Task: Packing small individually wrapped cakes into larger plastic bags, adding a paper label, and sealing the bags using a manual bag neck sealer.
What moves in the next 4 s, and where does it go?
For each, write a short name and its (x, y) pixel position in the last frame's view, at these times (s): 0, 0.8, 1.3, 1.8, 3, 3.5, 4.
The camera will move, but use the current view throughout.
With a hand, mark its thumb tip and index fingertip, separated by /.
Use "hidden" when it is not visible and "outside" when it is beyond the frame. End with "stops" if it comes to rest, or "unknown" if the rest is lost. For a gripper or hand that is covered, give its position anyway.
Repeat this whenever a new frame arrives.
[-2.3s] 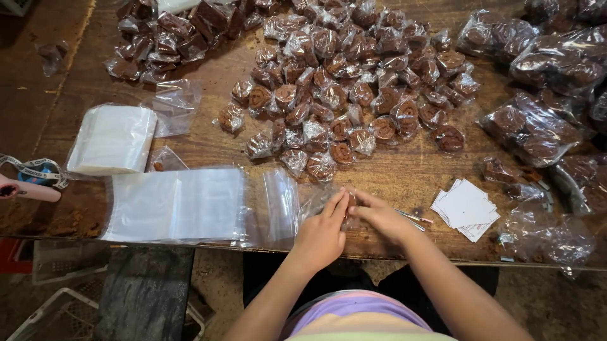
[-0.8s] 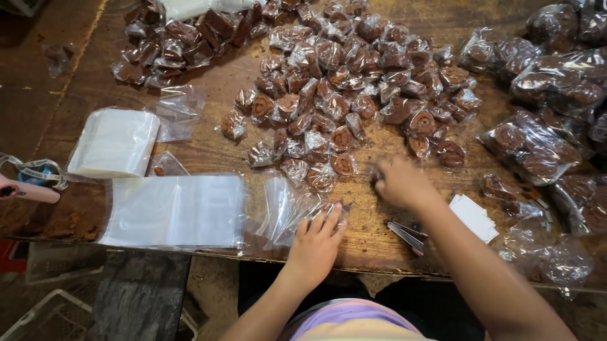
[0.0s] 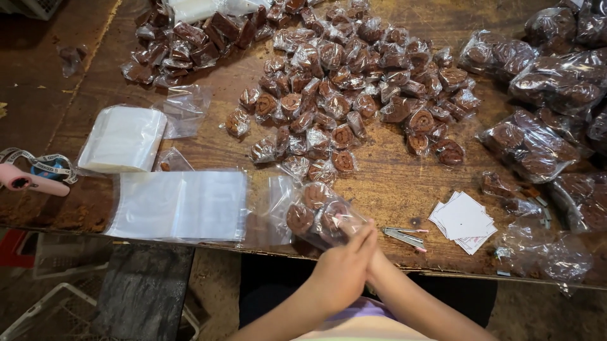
clear plastic bag: (321, 218) (343, 231) (346, 234) (343, 228) stops
wrapped chocolate roll cake: (342, 162) (342, 162) (342, 162) (342, 162) (342, 162) (337, 168) (332, 173)
left hand: (355, 272)/(375, 231) (335, 223)/(333, 195) (340, 224)/(334, 195) (338, 218)/(330, 191) (337, 238)/(338, 194) (331, 241)/(338, 207) (331, 238)/(337, 206)
right hand: (342, 219)/(340, 213) (333, 248)/(342, 212) (342, 252)/(342, 248) (328, 237)/(335, 212) (387, 192)/(379, 187) (323, 133)/(319, 120) (327, 183)/(322, 155)

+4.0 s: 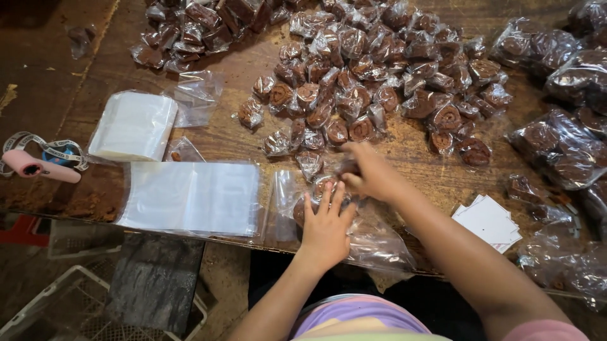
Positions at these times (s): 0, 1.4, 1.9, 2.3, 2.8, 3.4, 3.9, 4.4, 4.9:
clear plastic bag: (356, 225) (325, 207) (330, 206) (339, 213) (337, 208) (340, 210) stops
wrapped chocolate roll cake: (360, 129) (360, 129) (360, 129) (360, 129) (360, 131) (352, 155) (376, 175) (374, 177) (366, 175)
left hand: (345, 239)/(353, 206) (368, 248)/(380, 221) (347, 226)/(360, 216) (349, 224)/(334, 188) stops
right hand: (343, 181)/(340, 151) (366, 237)/(363, 211) (345, 233)/(348, 224) (359, 250)/(348, 237) (363, 150)/(359, 146) (349, 170)/(357, 156) (369, 185)/(384, 185) (423, 164)/(421, 165) (362, 181)/(376, 172)

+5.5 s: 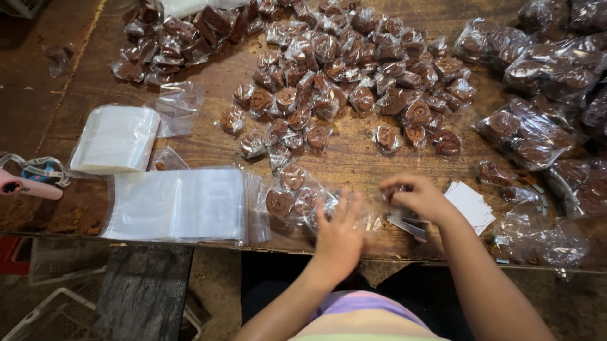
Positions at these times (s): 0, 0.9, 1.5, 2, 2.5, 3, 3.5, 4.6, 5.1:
white paper label: hidden hidden hidden (458, 204) (458, 204) (458, 204) (466, 215) (383, 224) (339, 203)
left hand: (370, 231)/(369, 217) (373, 233)/(388, 201) (346, 238)/(341, 193) (339, 234)/(347, 196) (351, 225)/(340, 187) (351, 226)/(340, 188) (352, 226)/(340, 189) (372, 228)/(368, 199) (377, 237)/(384, 210)
right hand: (396, 199)/(380, 185) (362, 203)/(358, 194) (346, 220)/(342, 202) (353, 244)/(340, 242) (436, 222)/(461, 208) (451, 226)/(458, 222) (457, 229)/(457, 229) (393, 228)/(391, 225) (363, 205)/(361, 201)

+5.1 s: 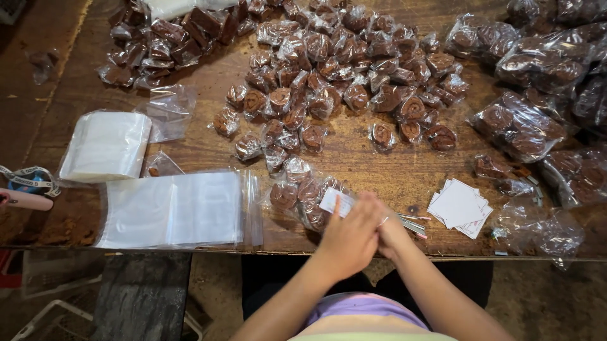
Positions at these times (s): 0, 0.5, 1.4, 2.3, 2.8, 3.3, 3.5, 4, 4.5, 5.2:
clear plastic bag: (311, 197) (310, 197) (348, 195) (354, 232) (361, 229) (354, 226) (355, 225) (367, 221) (377, 216) (340, 206)
small pink and metal stapler: (414, 224) (414, 224) (414, 224) hidden hidden (402, 217) (413, 205) (399, 233) (399, 224) (400, 195)
white paper label: (338, 202) (323, 190) hidden hidden hidden hidden hidden hidden hidden hidden
left hand: (376, 234)/(383, 207) (329, 223)/(346, 194) (340, 215)/(368, 199) (367, 205)/(362, 181) (353, 232)/(355, 221) (333, 240)/(348, 212) (345, 234)/(344, 209) (364, 228)/(362, 224) (377, 227)/(371, 225) (331, 201)/(316, 193)
right hand: (362, 202)/(359, 198) (342, 207)/(336, 207) (371, 214)/(367, 175) (368, 225)/(360, 218) (367, 245)/(364, 216) (401, 226)/(405, 212) (427, 193)/(418, 191) (387, 232)/(390, 227) (405, 219)/(404, 208) (389, 190)/(395, 171)

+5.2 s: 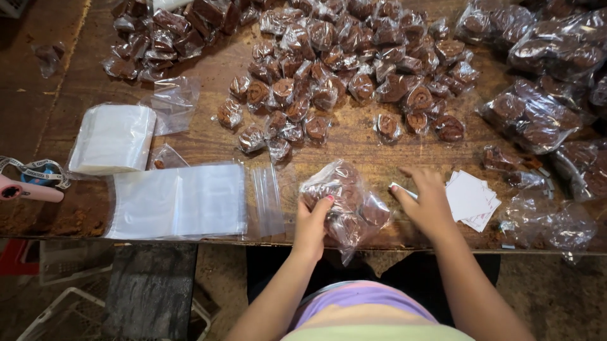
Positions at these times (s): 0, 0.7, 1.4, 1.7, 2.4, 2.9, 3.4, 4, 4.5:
clear plastic bag: (267, 199) (264, 183) (289, 188) (291, 190) (291, 192) (312, 194) (302, 189) stops
wrapped chocolate roll cake: (388, 126) (388, 126) (388, 126) (388, 126) (388, 126) (388, 126) (388, 126) (340, 193) hidden
wrapped chocolate roll cake: (417, 122) (417, 122) (364, 139) (362, 141) (362, 141) (362, 141) (360, 142) (360, 158) (361, 171)
wrapped chocolate roll cake: hidden hidden hidden (394, 165) (393, 173) (334, 194) hidden hidden hidden
left hand: (334, 199)/(319, 190) (273, 212)/(278, 210) (295, 218)/(302, 211) (297, 219)/(305, 213) (300, 220)/(308, 207) (333, 229)/(335, 195) (330, 223)/(335, 190) (325, 219)/(328, 185) (323, 220)/(328, 187)

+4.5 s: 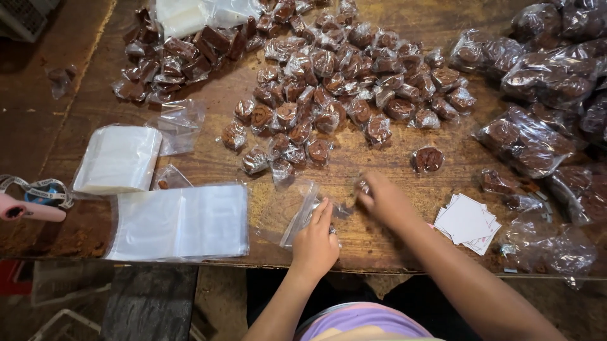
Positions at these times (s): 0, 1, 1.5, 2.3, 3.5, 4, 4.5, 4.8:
clear plastic bag: (305, 213) (315, 210) (315, 208) (311, 206) (342, 235) (346, 234) (347, 234) (336, 225)
wrapped dark chocolate roll cake: (427, 159) (427, 159) (411, 157) (348, 193) hidden hidden hidden hidden
left hand: (327, 239)/(331, 205) (336, 242)/(346, 207) (328, 240)/(345, 209) (323, 244)/(341, 210) (336, 219)/(335, 194) (335, 222)/(335, 198) (339, 238)/(338, 200) (332, 231)/(322, 192)
right hand: (357, 201)/(359, 186) (342, 217)/(355, 211) (422, 172)/(421, 151) (370, 212)/(363, 210) (334, 251)/(344, 214) (341, 238)/(344, 221) (371, 262)/(348, 246) (458, 169)/(439, 175)

